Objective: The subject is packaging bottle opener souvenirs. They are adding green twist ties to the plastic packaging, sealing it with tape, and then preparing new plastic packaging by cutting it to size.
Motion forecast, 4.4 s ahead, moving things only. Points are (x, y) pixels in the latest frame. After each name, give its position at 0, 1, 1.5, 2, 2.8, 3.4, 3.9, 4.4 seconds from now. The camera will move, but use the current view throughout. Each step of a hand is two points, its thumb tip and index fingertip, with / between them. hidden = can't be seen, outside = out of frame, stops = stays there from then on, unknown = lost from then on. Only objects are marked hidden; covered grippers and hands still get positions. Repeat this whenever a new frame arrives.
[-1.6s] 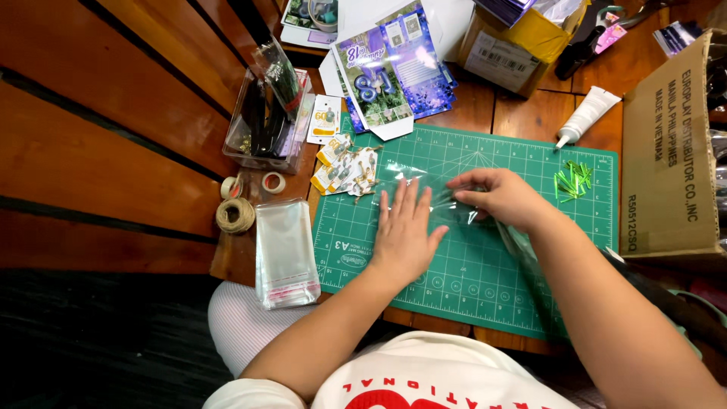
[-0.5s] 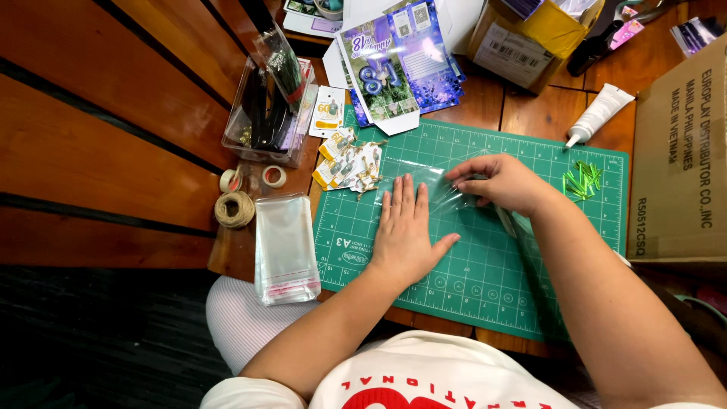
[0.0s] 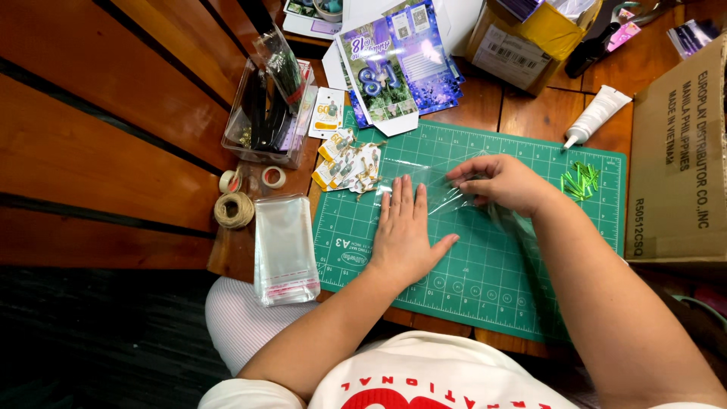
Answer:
clear plastic bag: (443, 193) (444, 197) (463, 195) (461, 198) (471, 195) (478, 196) (499, 199) (462, 192)
left hand: (457, 241)/(420, 187) (449, 246)/(423, 189) (459, 238)/(423, 187) (410, 194)/(408, 187) (418, 195)/(436, 184) (437, 201)/(454, 190) (462, 201)/(474, 193) (492, 203)/(501, 197)
right hand: (461, 190)/(450, 177) (447, 210)/(439, 180) (513, 226)/(524, 196) stops

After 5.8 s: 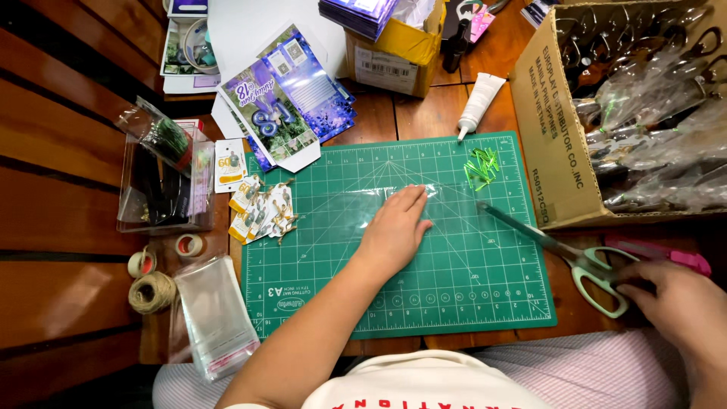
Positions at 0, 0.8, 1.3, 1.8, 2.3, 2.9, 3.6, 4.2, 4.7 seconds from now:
steel ruler: (574, 254) (436, 245) (430, 243) stops
left hand: (429, 222)/(424, 192) (414, 217)/(426, 194) (416, 212)/(416, 199) stops
right hand: (622, 289)/(619, 273) (443, 284)/(449, 243) (439, 279)/(440, 241) stops

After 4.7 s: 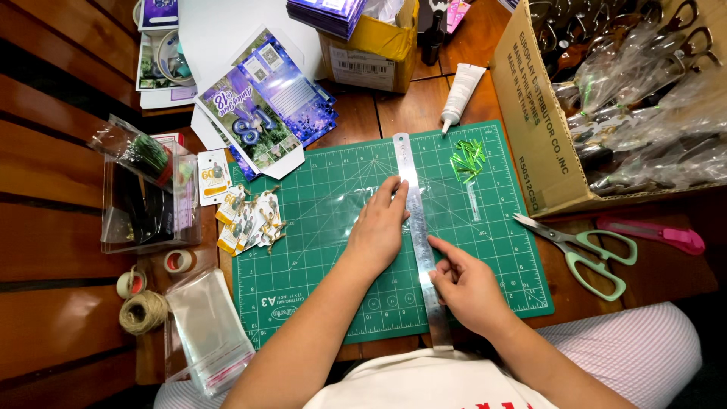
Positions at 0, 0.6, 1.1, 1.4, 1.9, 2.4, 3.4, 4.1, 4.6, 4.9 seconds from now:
left hand: (408, 213)/(404, 184) (408, 214)/(405, 185) (408, 214)/(405, 184) (408, 213)/(405, 184) (410, 214)/(407, 185) (410, 214)/(407, 185) (404, 197)/(407, 193) (407, 227)/(408, 201) (405, 222)/(407, 200) (407, 226)/(405, 207)
right hand: (434, 275)/(431, 239) (434, 275)/(432, 239) (434, 275)/(431, 238) (434, 275)/(431, 239) (434, 275)/(432, 240) (434, 275)/(431, 240) (434, 306)/(435, 258) (447, 358)/(443, 345) stops

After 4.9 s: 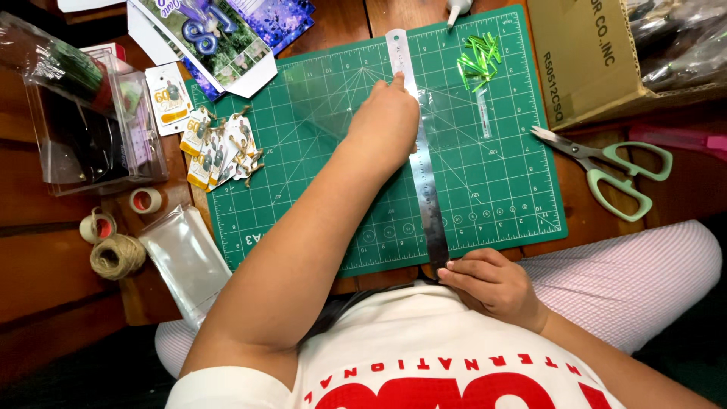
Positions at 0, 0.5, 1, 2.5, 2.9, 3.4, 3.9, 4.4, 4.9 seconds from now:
pink utility knife: (682, 140) (682, 140) (682, 140) (682, 143) (678, 216) (522, 166) (485, 141) (437, 114) (427, 112)
left hand: (402, 147)/(400, 124) (403, 149)/(402, 121) (408, 152)/(403, 116) (412, 158)/(405, 113) (410, 159)/(403, 115) (412, 160)/(399, 106) (412, 157)/(401, 113) stops
right hand: (443, 283)/(440, 272) (444, 284)/(440, 274) (445, 287)/(441, 274) (692, 159)/(698, 130) (672, 243)/(665, 207) (531, 187)/(518, 152) (482, 165)/(489, 127) (437, 147)/(444, 96) (425, 147)/(432, 101)

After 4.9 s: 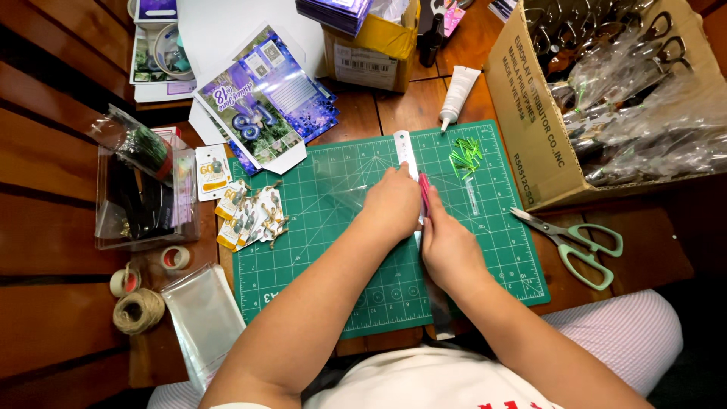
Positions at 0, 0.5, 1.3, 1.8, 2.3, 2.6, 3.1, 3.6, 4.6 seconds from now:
pink utility knife: (426, 197) (429, 191) (428, 209) (430, 227) (437, 248) (510, 265) (608, 254) (604, 219) (648, 218)
clear plastic offcut with adhesive strip: hidden hidden hidden hidden (457, 204) (457, 204) (457, 204) (457, 204) (445, 194)
left hand: (416, 233)/(406, 193) (413, 227)/(407, 189) (411, 230)/(408, 194) (411, 230)/(407, 195) (409, 214)/(412, 197) (415, 228)/(407, 190) stops
right hand: (425, 224)/(429, 188) (426, 223)/(426, 189) (432, 248)/(432, 211) (438, 267)/(435, 229) (445, 289)/(443, 248) (518, 295)/(520, 262) (610, 267)/(607, 255) (633, 228)/(629, 212) (457, 223)/(441, 182)

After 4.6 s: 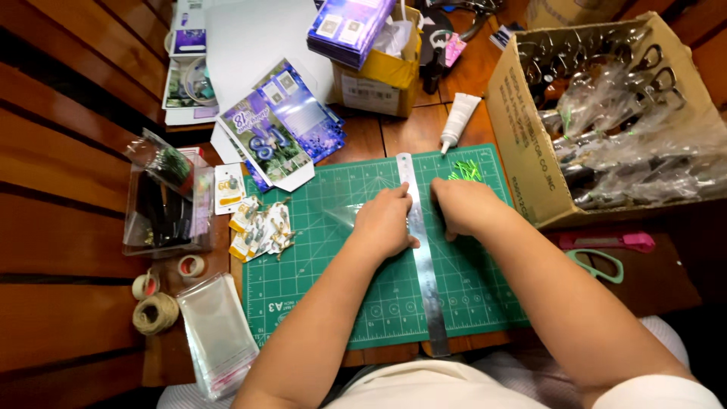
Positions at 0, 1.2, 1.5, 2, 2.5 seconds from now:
clear plastic offcut with adhesive strip: (445, 214) (493, 202) (443, 97) (392, 39) hidden
right hand: (457, 241)/(442, 202) (513, 180)/(513, 157) (486, 95)/(473, 85) (415, 59)/(401, 39) (399, 75)/(394, 51)

